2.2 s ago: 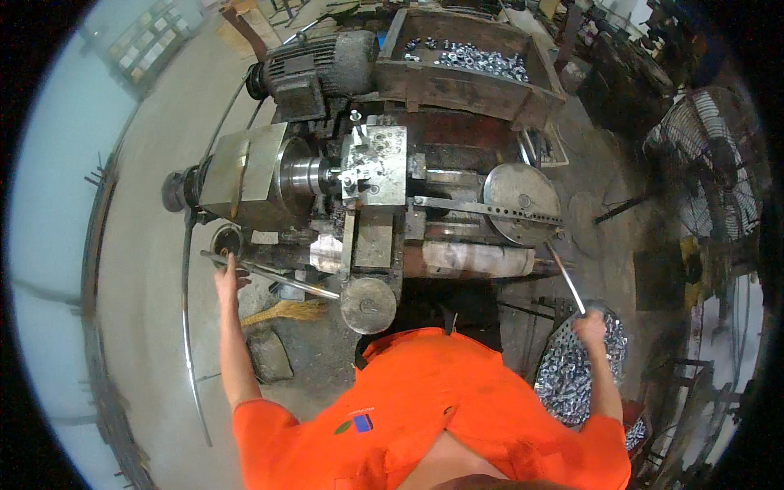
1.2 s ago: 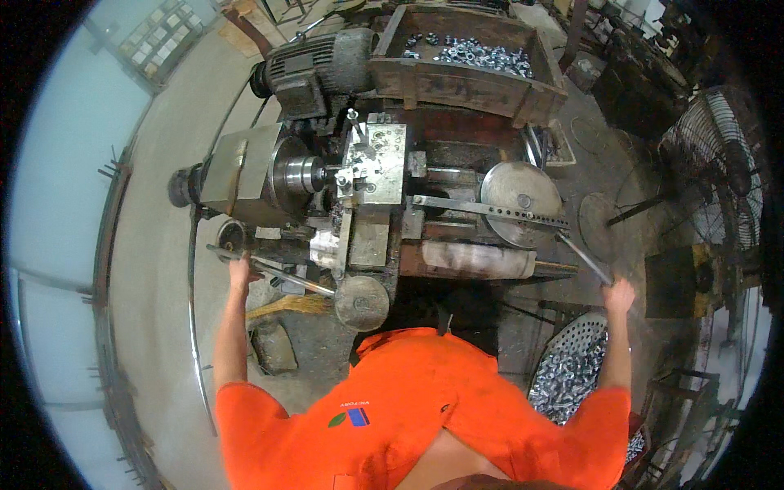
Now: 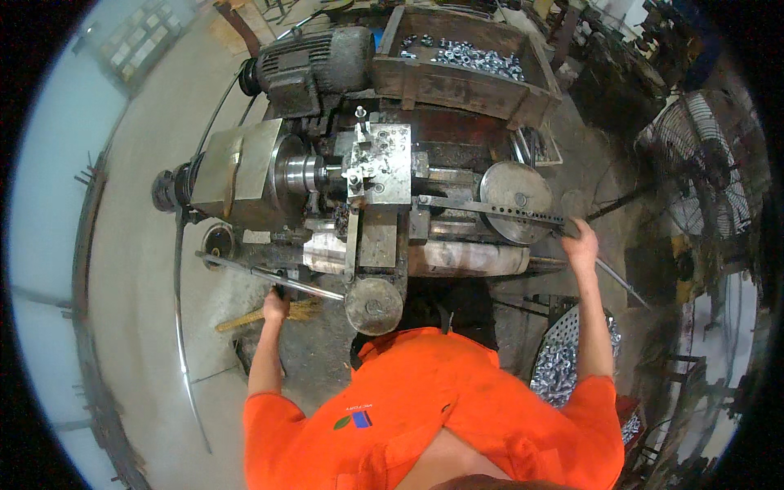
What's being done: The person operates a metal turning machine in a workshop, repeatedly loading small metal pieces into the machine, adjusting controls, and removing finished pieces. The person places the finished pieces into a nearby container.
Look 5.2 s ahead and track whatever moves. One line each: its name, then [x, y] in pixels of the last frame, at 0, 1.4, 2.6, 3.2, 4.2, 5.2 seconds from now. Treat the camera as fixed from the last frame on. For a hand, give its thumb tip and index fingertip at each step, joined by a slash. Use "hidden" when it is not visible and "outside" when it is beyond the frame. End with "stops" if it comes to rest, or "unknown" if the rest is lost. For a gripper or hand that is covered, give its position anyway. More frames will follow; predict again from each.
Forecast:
long curved steel clamping lever: [179, 312] [194, 339] [311, 287] [311, 287] [311, 287] [206, 332]
small shiny metal workpiece: hidden hidden hidden [587, 307] [396, 233] [344, 167]
left hand: [289, 293]/[281, 292] [221, 326]/[215, 330] [197, 294]/[200, 290] [204, 301]/[190, 290] [381, 242]/[380, 253] [221, 338]/[213, 340]
right hand: [567, 238]/[574, 219] [333, 185]/[339, 176] [580, 343]/[581, 342] [596, 316]/[591, 309] [407, 272]/[390, 259] [338, 187]/[336, 182]

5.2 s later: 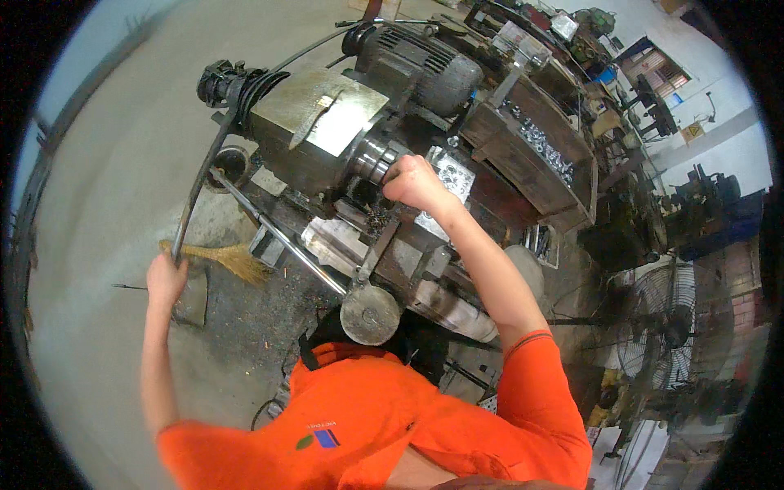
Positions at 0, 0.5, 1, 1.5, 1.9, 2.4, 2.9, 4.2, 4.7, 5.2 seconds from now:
steel feed lever on large disc: [560, 369] [560, 369] [562, 373] [541, 365] [493, 371] [492, 367] [557, 364] [571, 365] stops
long curved steel clamping lever: [176, 249] [137, 203] [160, 218] [160, 218] [160, 218] [160, 218] [160, 218] [160, 218] [145, 209] [192, 218]
left hand: [180, 261]/[170, 259] [132, 214]/[130, 209] [252, 247]/[249, 238] [228, 204]/[223, 205] [248, 189]/[246, 192] [244, 188]/[241, 199] [242, 188]/[242, 193] [207, 212]/[203, 201] [154, 215]/[140, 220] [188, 241]/[173, 239]
right hand: [393, 189]/[389, 183] [403, 194]/[398, 181] [531, 315]/[532, 301] [541, 376]/[546, 375] [483, 401]/[482, 402] [476, 403]/[480, 397] [546, 357]/[564, 348] [435, 215]/[435, 193] [384, 191]/[387, 181] [390, 194]/[395, 183]

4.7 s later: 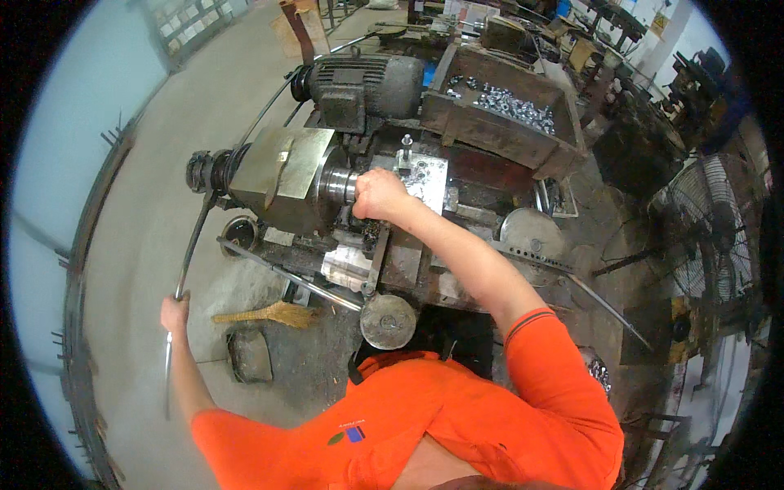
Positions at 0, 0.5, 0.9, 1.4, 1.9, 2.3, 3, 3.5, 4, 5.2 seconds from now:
long curved steel clamping lever: [180, 292] [215, 286] [211, 277] [301, 282] [301, 282] [301, 282] [301, 282] [301, 282] [212, 320] [172, 292]
small shiny metal workpiece: hidden hidden hidden hidden hidden hidden hidden [563, 375] [451, 235] [371, 181]
left hand: [191, 294]/[181, 302] [224, 307]/[212, 309] [222, 294]/[207, 290] [277, 274]/[272, 262] [333, 270]/[327, 255] [330, 281]/[324, 265] [327, 276]/[322, 261] [315, 280]/[312, 264] [214, 289]/[207, 277] [165, 306]/[164, 304]
right hand: [366, 210]/[367, 199] [373, 210]/[375, 199] [494, 135]/[493, 113] [592, 303]/[594, 291] [553, 393]/[553, 394] [555, 389]/[555, 392] [549, 386]/[551, 387] [568, 375]/[566, 376] [478, 249]/[459, 250] [371, 187]/[378, 184]

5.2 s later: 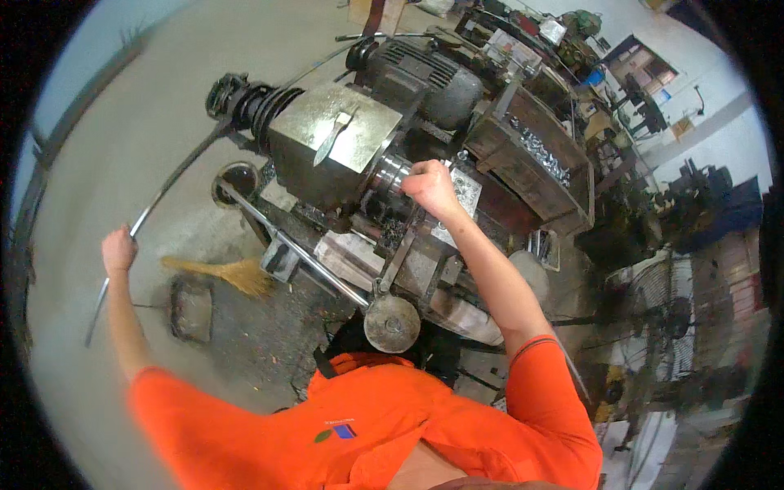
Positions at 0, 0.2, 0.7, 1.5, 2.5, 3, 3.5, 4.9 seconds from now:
steel feed lever on large disc: [576, 374] [576, 374] [573, 361] [508, 369] [541, 356] [563, 364] stops
steel cross-slide lever on small disc: [294, 247] [294, 247] [294, 247] [283, 244] stops
long curved steel clamping lever: [141, 220] [154, 200] [155, 225] [155, 225] [155, 225] [155, 225] [155, 225] [197, 225]
left hand: [127, 234]/[126, 232] [152, 215]/[145, 208] [258, 266]/[256, 256] [248, 200]/[242, 204] [256, 206]/[254, 210] [265, 254]/[248, 253] [269, 263]/[257, 257] [198, 262]/[182, 265]
right hand: [411, 185]/[414, 184] [439, 210]/[438, 202] [541, 324]/[540, 318] [502, 397]/[506, 395] [542, 372]/[554, 365] [496, 374]/[511, 361] [511, 355]/[516, 344] [393, 203]/[397, 195]

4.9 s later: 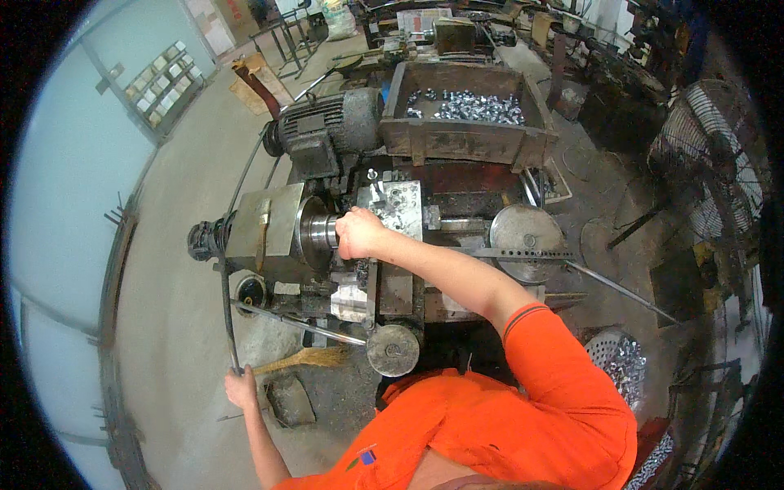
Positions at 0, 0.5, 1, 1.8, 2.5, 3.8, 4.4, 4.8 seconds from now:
long curved steel clamping lever: [232, 343] [228, 323] [247, 347] [247, 347] [247, 347] [240, 364] [215, 359] [219, 363]
small shiny metal workpiece: hidden hidden hidden hidden [575, 341] [348, 225] [353, 224] [341, 225]
left hand: [249, 367]/[240, 374] [248, 344]/[234, 344] [316, 304]/[310, 302] [311, 300]/[304, 298] [317, 294]/[316, 291] [246, 375]/[233, 368] [212, 376]/[210, 376] [223, 377]/[218, 377]
right hand: [350, 249]/[352, 239] [444, 149]/[438, 120] [605, 295]/[606, 283] [581, 369]/[585, 366] [577, 342]/[574, 340] [354, 234]/[357, 229] [350, 232]/[361, 225] [341, 230]/[348, 224]

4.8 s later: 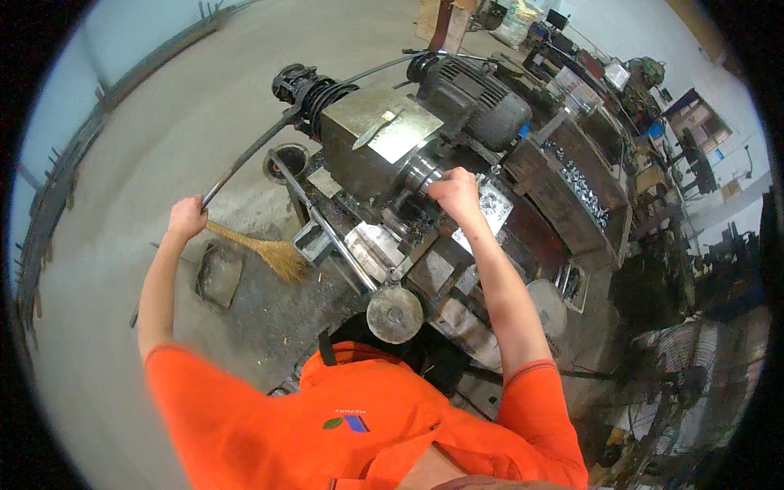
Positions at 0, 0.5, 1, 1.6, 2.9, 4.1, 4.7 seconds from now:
steel feed lever on large disc: [568, 410] [568, 410] [568, 410] [568, 406] [520, 401] [570, 408] [570, 408]
steel cross-slide lever on small disc: [325, 224] [325, 224] [325, 224] [325, 224] [308, 221] [321, 227] [321, 227]
long curved steel clamping lever: [208, 196] [199, 171] [207, 180] [207, 180] [207, 180] [207, 180] [217, 175]
small shiny metal workpiece: [437, 184] [457, 197] [438, 195] [438, 195] [438, 195] [438, 195] hidden
left hand: [201, 212]/[196, 208] [176, 182]/[177, 176] [242, 182]/[236, 174] [289, 231]/[287, 223] [293, 182]/[287, 191] [305, 249]/[298, 239] [212, 187]/[205, 172]
right hand: [435, 187]/[442, 188] [445, 200]/[454, 199] [455, 212]/[459, 208] [555, 391]/[568, 380] [504, 431]/[511, 431] [514, 382]/[520, 373] [434, 212]/[440, 204]

